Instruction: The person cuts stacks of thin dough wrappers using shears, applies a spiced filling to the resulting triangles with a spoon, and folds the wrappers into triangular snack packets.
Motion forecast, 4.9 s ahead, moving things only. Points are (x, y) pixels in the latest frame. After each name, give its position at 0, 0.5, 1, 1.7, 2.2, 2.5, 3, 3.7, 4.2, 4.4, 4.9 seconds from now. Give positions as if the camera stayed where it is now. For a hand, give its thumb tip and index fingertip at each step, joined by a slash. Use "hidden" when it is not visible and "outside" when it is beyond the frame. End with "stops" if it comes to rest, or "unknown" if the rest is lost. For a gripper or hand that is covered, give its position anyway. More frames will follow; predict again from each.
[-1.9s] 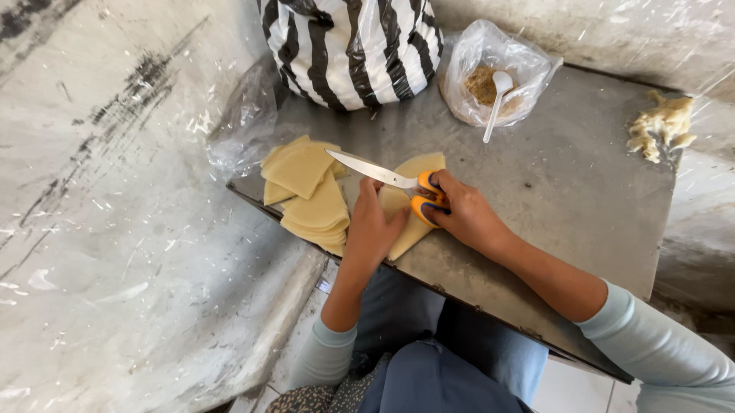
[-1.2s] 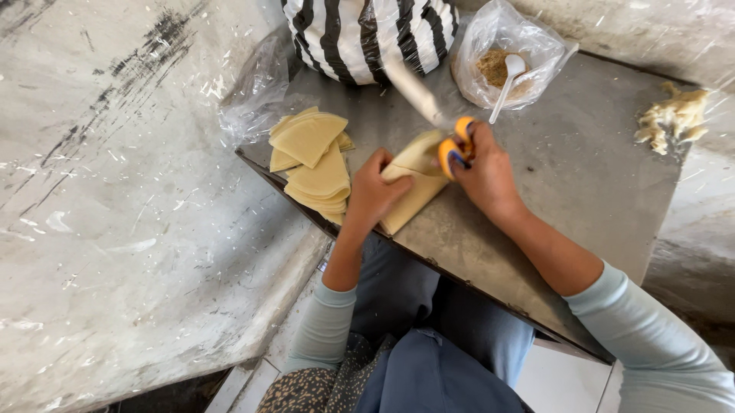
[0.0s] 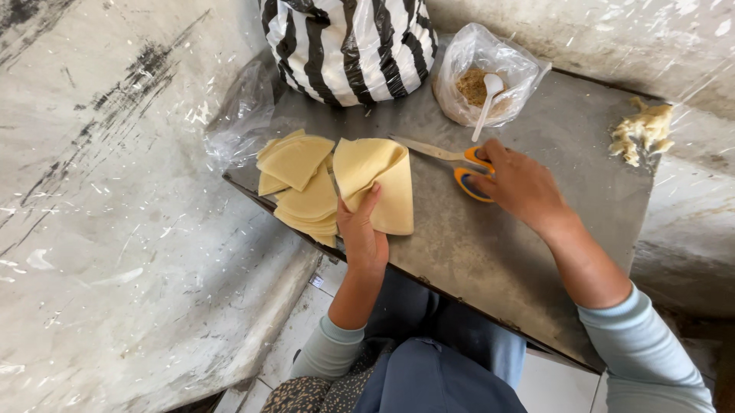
folded stack of dough wrappers: (377, 184) (425, 204) (452, 230) (462, 232) (458, 231) (450, 231) stops
left hand: (375, 188)/(359, 172) (380, 202)/(380, 175) (416, 238)/(424, 223) (455, 285)/(458, 239) (439, 243)/(442, 213) (415, 222)/(430, 201) (405, 232)/(417, 213) (398, 216)/(415, 195) (430, 220)/(447, 208) (427, 212)/(442, 198) (437, 205)/(435, 201)
right hand: (470, 178)/(485, 156) (448, 193)/(437, 183) (467, 212)/(467, 204) (484, 276)/(477, 235) (478, 240)/(476, 228) (466, 250)/(460, 234) (482, 258)/(470, 241) (501, 273)/(481, 251) (484, 266)/(476, 242) (487, 259)/(473, 243) (490, 269)/(474, 248)

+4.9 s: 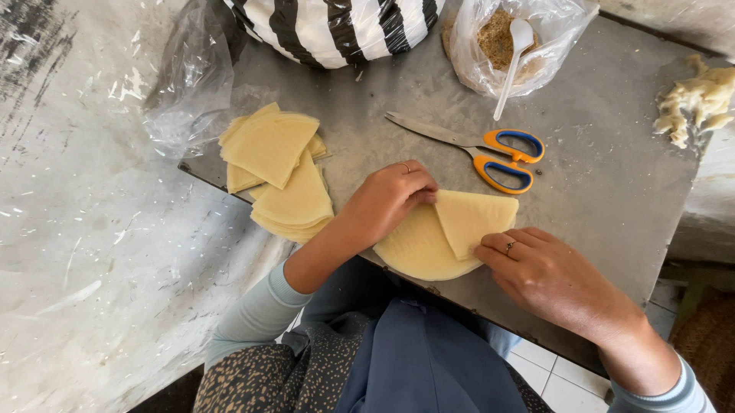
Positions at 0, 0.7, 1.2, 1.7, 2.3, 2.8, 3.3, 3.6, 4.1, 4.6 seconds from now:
orange-handled scissors: (475, 148) (475, 148) (475, 148) (477, 159) (443, 361) (394, 351) (388, 325) (383, 315) (376, 299) (366, 284)
folded stack of dough wrappers: (446, 234) (446, 234) (438, 237) (417, 213) (404, 171) (430, 189) (379, 182) (366, 180) (359, 175) (343, 185)
left hand: (433, 198)/(430, 192) (451, 214)/(459, 190) (461, 223)/(466, 201) (427, 194)/(420, 178) (364, 153)/(380, 133) (389, 203)/(401, 172) (343, 205)/(346, 177) (338, 201)/(342, 173) (320, 189)/(326, 171) (317, 190)/(324, 172)
right hand: (496, 276)/(478, 252) (497, 272)/(478, 251) (507, 251)/(487, 239) (497, 179)/(508, 149) (451, 412)/(406, 333) (404, 399)/(354, 305) (391, 374)/(361, 307) (380, 358)/(363, 308) (372, 333)/(360, 309) (366, 300)/(349, 303)

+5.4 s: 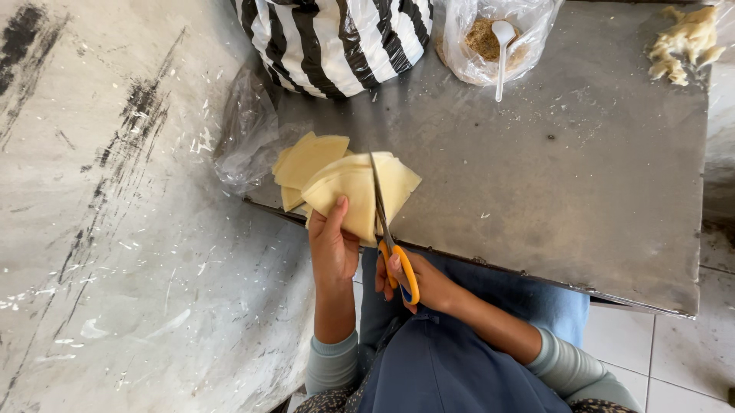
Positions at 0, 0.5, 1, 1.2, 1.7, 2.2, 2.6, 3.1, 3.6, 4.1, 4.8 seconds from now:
orange-handled scissors: (388, 241) (385, 236) (473, 195) (457, 188) (503, 206) (453, 281) (416, 304) (420, 297) (418, 300) (410, 288) (406, 290)
folded stack of dough wrappers: (358, 193) (351, 195) (365, 226) (397, 257) (395, 225) (345, 219) (334, 214) (355, 231) (350, 239) (355, 243) (369, 254)
left hand: (339, 199)/(341, 185) (333, 202)/(335, 186) (355, 227)/(355, 202) (395, 262)/(401, 231) (375, 221)/(368, 205) (309, 204)/(332, 183) (298, 199)/(320, 177) (327, 217)/(342, 197) (325, 235)/(341, 212) (338, 239)/(349, 210) (370, 251)/(366, 239)
right hand: (397, 255)/(383, 274) (395, 248)/(389, 275) (414, 231)/(437, 211) (413, 235)/(428, 210) (428, 230)/(451, 219) (478, 335)/(443, 320) (461, 355)/(414, 343) (474, 337)/(419, 334) (457, 333)/(433, 334) (444, 319)/(428, 323) (448, 314)/(417, 328)

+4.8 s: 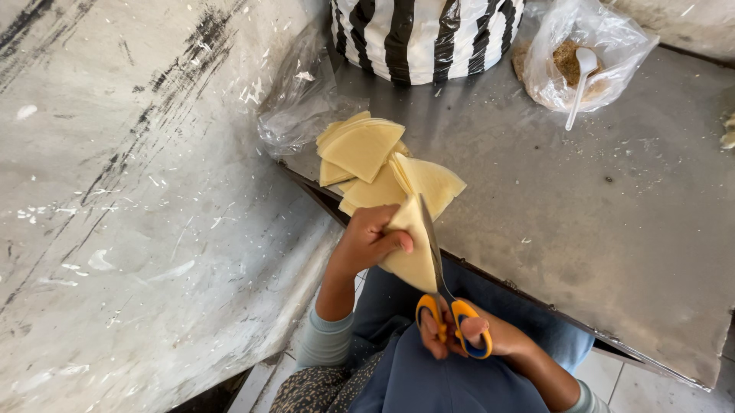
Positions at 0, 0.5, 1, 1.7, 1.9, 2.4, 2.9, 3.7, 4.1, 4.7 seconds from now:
orange-handled scissors: (443, 293) (443, 285) (598, 213) (681, 53) hidden hidden hidden hidden hidden hidden
folded stack of dough wrappers: (412, 247) (413, 249) (350, 246) (329, 250) (346, 232) (356, 211) (354, 214) (362, 231) (358, 237) (371, 225)
left hand: (417, 245)/(411, 231) (417, 248)/(409, 233) (337, 239)/(348, 223) (311, 240)/(320, 231) (324, 214)/(339, 207) (342, 196)/(365, 193) (309, 259)/(367, 217) (353, 245)/(355, 221) (341, 251)/(352, 226) (345, 238)/(357, 220)
right hand: (491, 328)/(441, 332) (483, 317)/(449, 325) (602, 249)/(585, 224) (585, 150)/(575, 138) (591, 128)/(583, 121) (371, 242)/(348, 220) (366, 253)/(370, 211) (365, 257)/(368, 220) (382, 236)/(373, 226) (404, 201)/(398, 207)

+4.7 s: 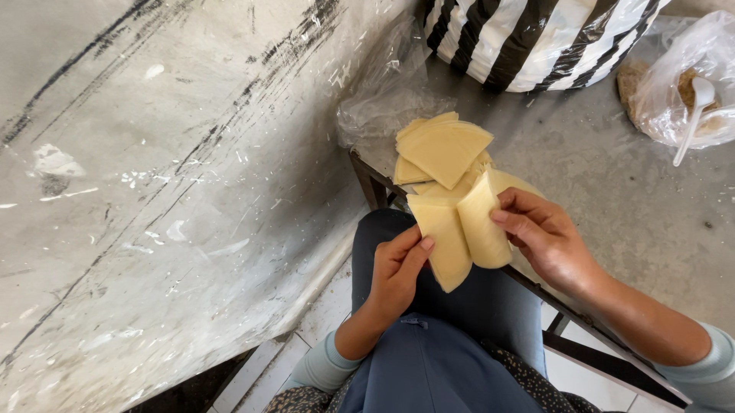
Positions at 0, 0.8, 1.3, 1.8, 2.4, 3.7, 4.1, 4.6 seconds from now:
folded stack of dough wrappers: (457, 232) (467, 228) (464, 231) (469, 232) (490, 255) (448, 143) (532, 148) (508, 213)
fanned stack of dough wedges: (442, 148) (442, 148) (442, 148) (442, 148) (442, 148) (459, 167) (492, 174) hidden
stack of dough wedges: (433, 199) (433, 199) (433, 199) (433, 199) (433, 199) (433, 199) (433, 199) (464, 233)
folded triangular dough piece: (517, 184) (517, 184) (517, 184) (517, 184) (517, 184) (517, 184) (523, 211) (529, 241)
left hand: (429, 240)/(440, 223) (436, 234)/(450, 223) (449, 243)/(457, 216) (430, 240)/(439, 212) (452, 241)/(462, 214) (441, 155)/(413, 136) (441, 180)/(411, 145) (456, 204)/(446, 181)
right hand: (500, 213)/(488, 217) (514, 215)/(515, 210) (479, 245)/(483, 221) (515, 225)/(498, 212) (509, 241)/(488, 237) (453, 152)/(449, 127) (563, 150)/(516, 101) (517, 214)/(513, 169)

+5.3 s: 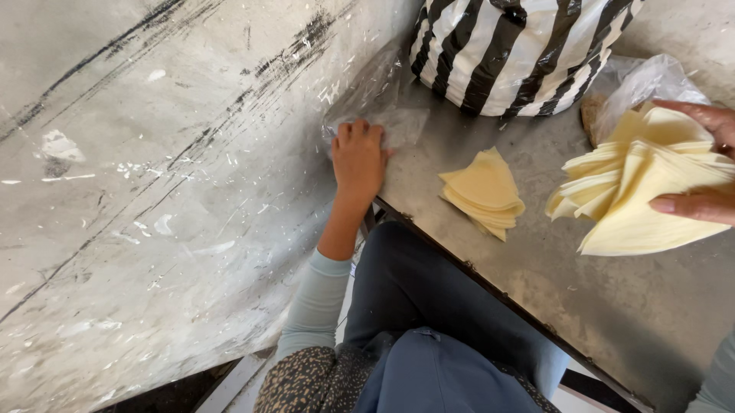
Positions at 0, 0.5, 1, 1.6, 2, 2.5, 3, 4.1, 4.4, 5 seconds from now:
folded stack of dough wrappers: (645, 184) (651, 184) (648, 190) (607, 257) (430, 292) (385, 228) (392, 198) (381, 160) (395, 161) (421, 156)
stack of dough wedges: (483, 190) (483, 190) (483, 190) (483, 190) (483, 190) (483, 190) (483, 190) (483, 190) (483, 190) (518, 171)
clear plastic bag: (377, 109) (387, 150) (360, 191) (378, 206) (458, 192) (360, 212) (410, 207) (356, 133) (383, 130) (423, 133)
left hand: (384, 152)/(381, 130) (354, 171)/(352, 161) (351, 267)/(330, 253) (348, 261)/(341, 258) (436, 247)/(434, 232) (439, 236)/(437, 208) (322, 252)/(339, 210) (384, 167)/(383, 158) (401, 170)/(359, 165) (448, 213)/(429, 190)
right hand: (637, 177)/(668, 96) (636, 178)/(662, 109) (640, 192)/(649, 130) (635, 281)/(603, 212) (462, 281)/(431, 261) (410, 234)/(395, 210) (395, 203)/(419, 146) (404, 127)/(389, 133) (450, 129)/(450, 116) (508, 194)/(505, 179)

